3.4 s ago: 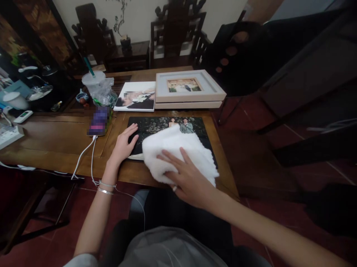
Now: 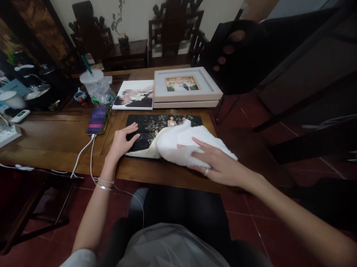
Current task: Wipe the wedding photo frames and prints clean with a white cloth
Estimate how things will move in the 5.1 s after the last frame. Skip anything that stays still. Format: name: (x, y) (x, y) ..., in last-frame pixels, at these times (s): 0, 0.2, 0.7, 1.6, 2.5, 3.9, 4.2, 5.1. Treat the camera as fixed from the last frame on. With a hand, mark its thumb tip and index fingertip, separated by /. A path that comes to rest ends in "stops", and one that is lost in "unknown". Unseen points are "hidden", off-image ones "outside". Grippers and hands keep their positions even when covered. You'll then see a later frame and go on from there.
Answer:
white cloth: (192, 146) (189, 118) (199, 145) (203, 150) (201, 135) (180, 132) (183, 111) (175, 110)
right hand: (190, 165)/(184, 166) (184, 129)/(183, 130) (197, 167)/(190, 168) (203, 173)/(195, 175) (197, 156)/(190, 157) (175, 147)/(168, 146) (172, 121)/(172, 124) (165, 116)/(163, 118)

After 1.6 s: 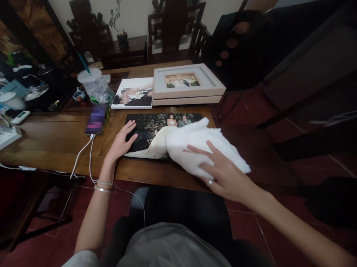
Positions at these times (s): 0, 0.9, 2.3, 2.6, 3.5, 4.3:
white cloth: (203, 149) (201, 134) (180, 131) (183, 110) (175, 109) (170, 113)
right hand: (204, 174)/(195, 175) (197, 156)/(190, 156) (175, 147)/(167, 146) (171, 120)/(171, 123) (164, 115)/(163, 117) (157, 124)/(155, 124)

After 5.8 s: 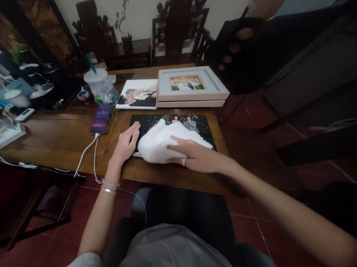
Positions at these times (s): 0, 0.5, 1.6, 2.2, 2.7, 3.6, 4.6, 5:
white cloth: (170, 142) (149, 114) (199, 115) (205, 158) (206, 118) (192, 120) (176, 144) (175, 121)
right hand: (170, 159)/(162, 161) (136, 119)/(133, 118) (189, 127)/(186, 126) (208, 185)/(198, 187) (194, 131)/(188, 131) (180, 134)/(173, 132) (167, 167)/(153, 160) (163, 134)/(159, 130)

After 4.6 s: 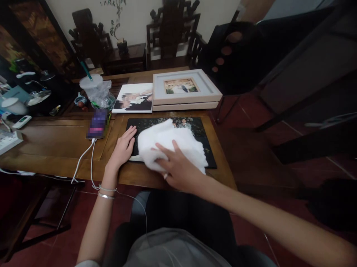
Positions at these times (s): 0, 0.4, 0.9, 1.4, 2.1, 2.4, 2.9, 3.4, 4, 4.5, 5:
white cloth: (172, 148) (171, 124) (157, 153) (159, 118) (200, 132) (196, 152) (196, 117) (194, 150) (183, 138) (169, 124) (166, 158)
left hand: (136, 138)/(140, 129) (135, 138)/(140, 129) (127, 132)/(134, 123) (139, 140)/(142, 131) (138, 140)/(142, 131) (139, 140)/(141, 131) (138, 140)/(141, 131) (137, 138)/(140, 129) stops
right hand: (164, 171)/(150, 163) (159, 138)/(155, 134) (154, 179)/(141, 175) (145, 126)/(143, 125) (192, 147)/(187, 148) (193, 172)/(185, 170) (188, 127)/(185, 128) (191, 170)/(180, 169) (174, 156)/(164, 152) (157, 135)/(152, 130) (161, 184)/(145, 176)

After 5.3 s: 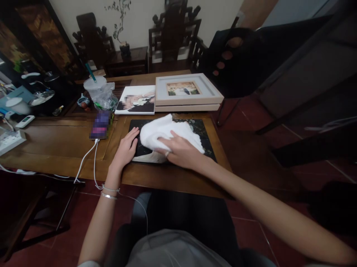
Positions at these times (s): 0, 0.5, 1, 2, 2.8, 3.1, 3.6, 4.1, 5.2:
white cloth: (170, 135) (159, 154) (159, 119) (204, 152) (316, 163) (275, 169) (233, 154) (212, 147) (208, 156)
large wedding photo panel with wooden stand: (170, 142) (171, 143) (171, 143) (170, 141) (256, 100) (234, 119) (173, 142) (166, 146) (168, 143)
left hand: (138, 139)/(143, 131) (121, 131)/(133, 123) (141, 140)/(143, 132) (138, 135)/(138, 124) (158, 146)/(149, 136) (149, 136)/(152, 136) (140, 133)/(138, 136) (141, 136)/(138, 138) (142, 143)/(142, 131)
right hand: (159, 148)/(153, 144) (159, 176)/(146, 176) (149, 121)/(146, 117) (193, 174)/(186, 171) (240, 137)/(278, 125) (257, 129)/(306, 121) unknown

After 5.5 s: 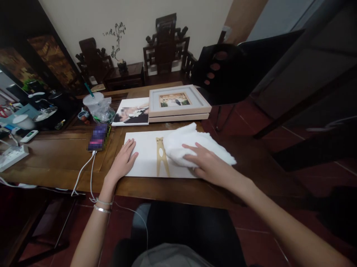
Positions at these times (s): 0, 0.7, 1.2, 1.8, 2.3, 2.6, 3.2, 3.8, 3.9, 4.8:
white cloth: (195, 146) (209, 177) (188, 127) (198, 153) (195, 141) (211, 178) (188, 130) (189, 139) (182, 133) (168, 131)
right hand: (199, 165)/(179, 161) (212, 204)/(187, 198) (188, 143)/(173, 138) (207, 171)/(185, 170) (196, 159)/(179, 153) (223, 202)/(193, 199) (191, 144)/(176, 140) (188, 154)/(173, 148) (175, 145)/(163, 141) (159, 147)/(150, 141)

